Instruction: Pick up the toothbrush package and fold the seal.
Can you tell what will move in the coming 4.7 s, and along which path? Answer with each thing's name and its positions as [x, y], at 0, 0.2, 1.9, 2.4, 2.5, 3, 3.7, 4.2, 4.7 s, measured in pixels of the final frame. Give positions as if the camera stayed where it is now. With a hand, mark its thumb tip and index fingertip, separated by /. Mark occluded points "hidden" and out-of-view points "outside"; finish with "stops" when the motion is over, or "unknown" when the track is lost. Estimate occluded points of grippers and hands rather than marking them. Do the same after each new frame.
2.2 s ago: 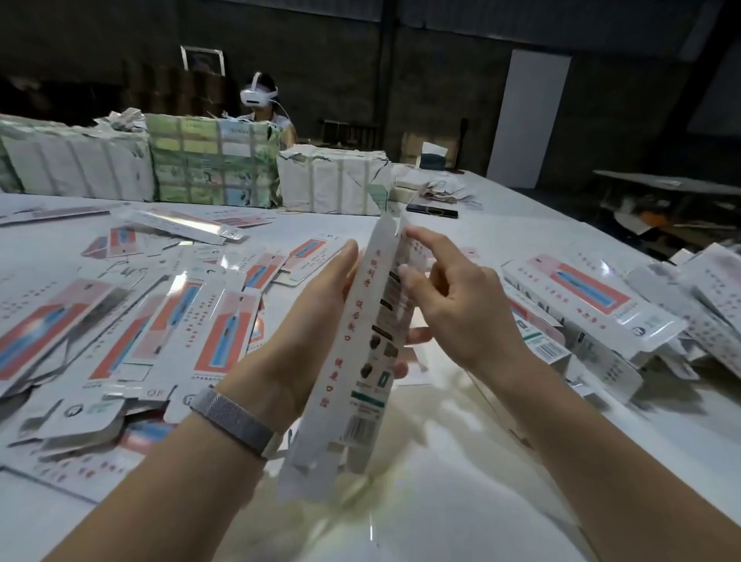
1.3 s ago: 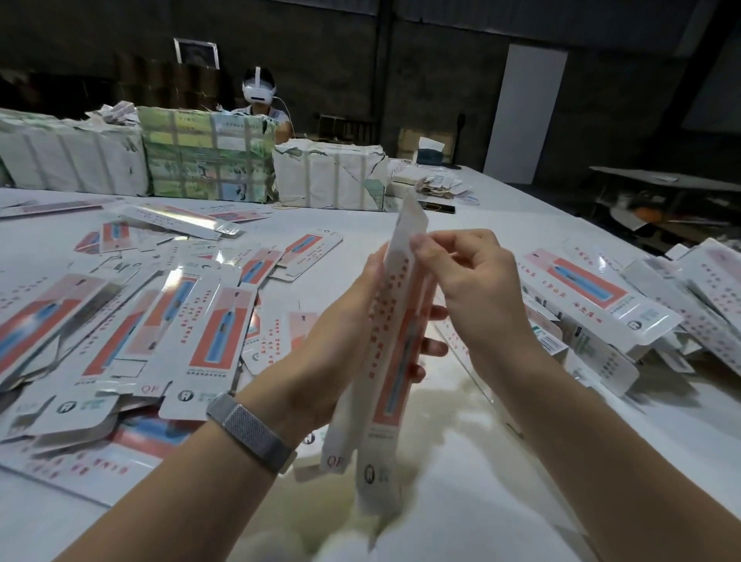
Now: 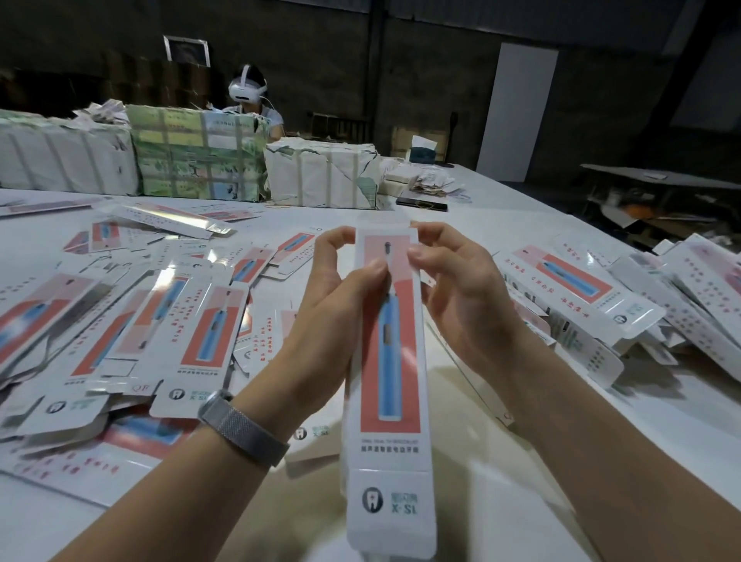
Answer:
white and pink toothbrush box: [389, 377] [411, 383] [548, 270] outside outside outside hidden hidden hidden
white and pink toothbrush box: [284, 353] [284, 353] [284, 353] [284, 353] [284, 353] [307, 378] [314, 358] [324, 331] [378, 337]
left hand: [379, 256]/[374, 240] [388, 259]/[378, 244] [370, 222]/[359, 191] unknown
right hand: [406, 253]/[394, 239] [412, 259]/[420, 237] [501, 240]/[521, 176] [708, 274]/[720, 273] [705, 245]/[706, 253] [363, 258]/[362, 280] [331, 294]/[327, 308] [384, 253]/[390, 199] [435, 235]/[424, 206]

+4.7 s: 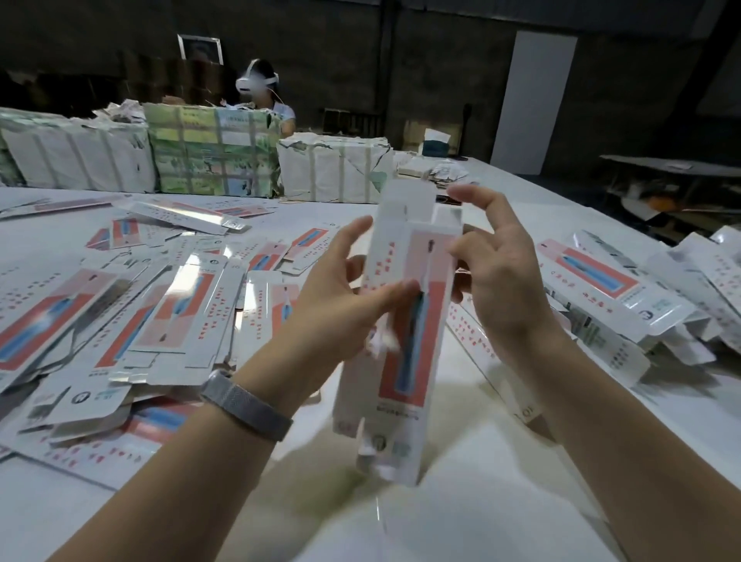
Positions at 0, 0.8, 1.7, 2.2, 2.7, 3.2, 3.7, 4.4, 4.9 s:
white and pink toothbrush box: [399, 330] [397, 358] [396, 343] [390, 367] [405, 383] [401, 386] [399, 390] [521, 294] outside
left hand: [423, 284]/[387, 216] [403, 237]/[458, 305] [403, 236]/[389, 219] [393, 250]/[392, 222] [427, 276]/[409, 219] [427, 281]/[424, 226] [414, 275]/[417, 245] [378, 226]/[376, 189] unknown
right hand: [453, 228]/[442, 198] [432, 216]/[438, 258] [410, 244]/[410, 201] [424, 258]/[413, 239] [430, 235]/[424, 243] [434, 237]/[427, 251] [447, 229]/[418, 244] [415, 263]/[438, 182] outside

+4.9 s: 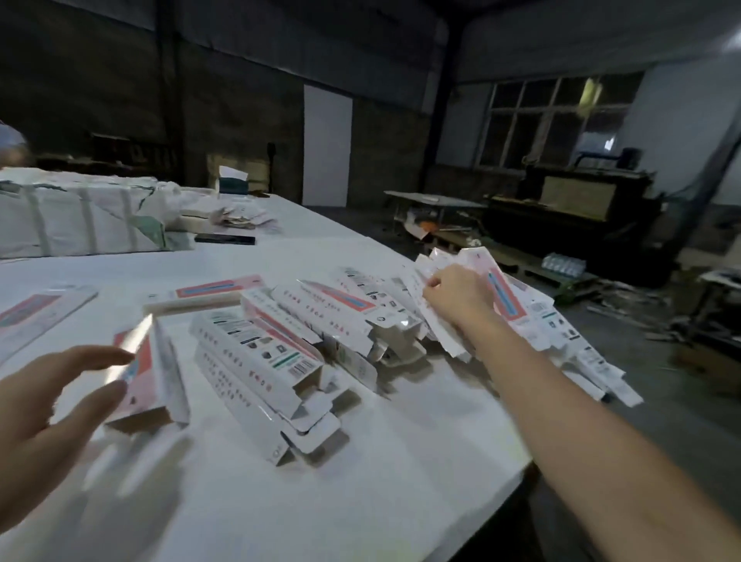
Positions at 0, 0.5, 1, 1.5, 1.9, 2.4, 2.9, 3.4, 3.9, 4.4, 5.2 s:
white and pink toothbrush box: [500, 299] [503, 323] stops
white and pink toothbrush box: outside outside outside [54, 434] [84, 436] [42, 442] [51, 474] [21, 488] [19, 471] [66, 486] [47, 513]
right hand: [432, 288]/[431, 298] [298, 296]/[293, 296] outside [134, 313]/[124, 269] [128, 281]/[140, 325] [112, 311]/[104, 274] [127, 278]/[152, 324] [89, 332]/[78, 285] [81, 334]/[88, 273] [118, 321]/[128, 294] [142, 308]/[130, 317]

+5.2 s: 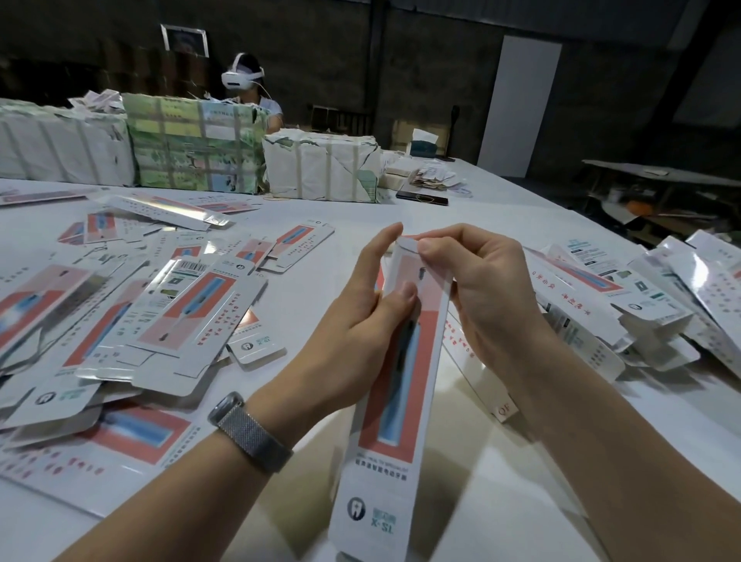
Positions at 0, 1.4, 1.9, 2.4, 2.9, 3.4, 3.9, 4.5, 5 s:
white and pink toothbrush box: [396, 388] [594, 251] outside outside hidden hidden hidden hidden hidden
white and pink toothbrush box: [195, 311] hidden hidden [232, 278] [230, 324] [323, 284] [369, 331] [385, 351] [376, 341]
left hand: [416, 281]/[409, 215] [363, 228]/[371, 192] unknown
right hand: [420, 241]/[415, 247] [536, 223]/[554, 181] [673, 274]/[688, 264] [435, 234]/[430, 237] [333, 288]/[325, 291] [391, 241]/[398, 210] [400, 239]/[397, 211] [423, 222]/[437, 250] [399, 240]/[396, 207]

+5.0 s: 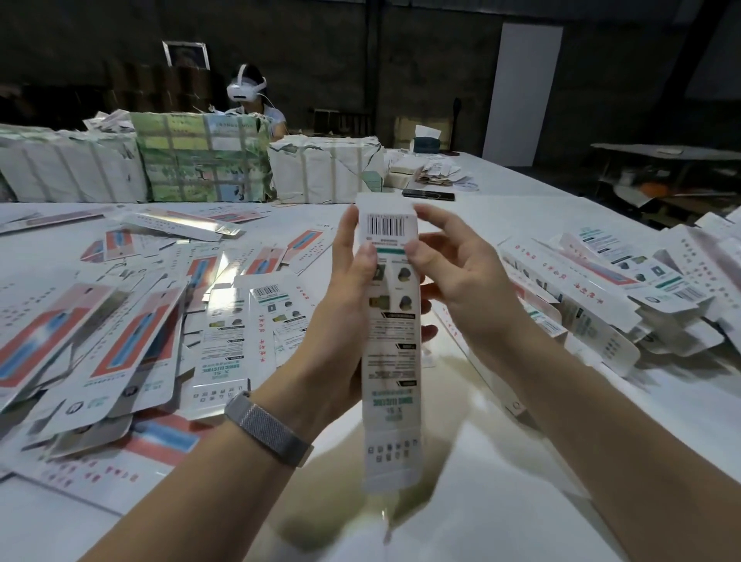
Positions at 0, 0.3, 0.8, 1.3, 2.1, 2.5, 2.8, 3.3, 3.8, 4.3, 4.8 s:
white and pink toothbrush box: [390, 342] [393, 360] [404, 375] [402, 377] [390, 374] [411, 339] [446, 294] outside outside hidden hidden
white and pink toothbrush box: [284, 322] [284, 322] [284, 322] [284, 322] [284, 322] [284, 322] [284, 322] [290, 324] [294, 324] [297, 325] [301, 326]
left hand: [372, 243]/[367, 195] [380, 250]/[390, 219] [402, 263]/[410, 215] [407, 266]/[416, 208] [393, 258]/[410, 224] [375, 235]/[390, 190] [387, 232]/[350, 155] unknown
right hand: [407, 240]/[403, 208] [410, 248]/[404, 235] [429, 227]/[427, 239] [440, 229]/[424, 240] [441, 218]/[407, 234] [477, 186]/[403, 192] [395, 279]/[382, 224] [684, 277]/[685, 259] [677, 192]/[648, 209] [348, 273]/[331, 297] [373, 282]/[355, 302]

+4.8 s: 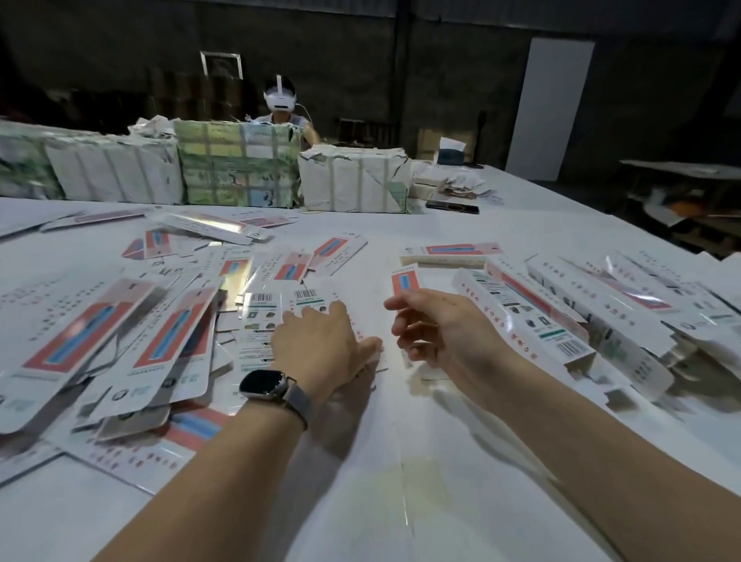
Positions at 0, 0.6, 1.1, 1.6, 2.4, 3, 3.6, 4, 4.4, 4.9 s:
white and pink toothbrush box: [326, 330] [336, 331] [374, 274] [419, 315] [410, 354] [420, 371] [417, 367] [423, 370] [428, 392] [427, 393]
left hand: [375, 339]/[336, 322] [369, 335]/[358, 300] [364, 273]/[368, 206] [427, 265]/[468, 264] [432, 271]/[459, 245] [436, 262]/[481, 288] [409, 260]/[424, 231] [422, 263]/[442, 241] [431, 269]/[449, 238] [455, 280]/[452, 224]
right hand: [402, 292]/[383, 310] [406, 291]/[389, 307] [423, 271]/[424, 243] [440, 256]/[444, 220] [452, 257]/[446, 223] [459, 246]/[482, 274] [454, 255]/[436, 243] [471, 268]/[471, 240] [476, 250]/[474, 268] [481, 259]/[464, 266]

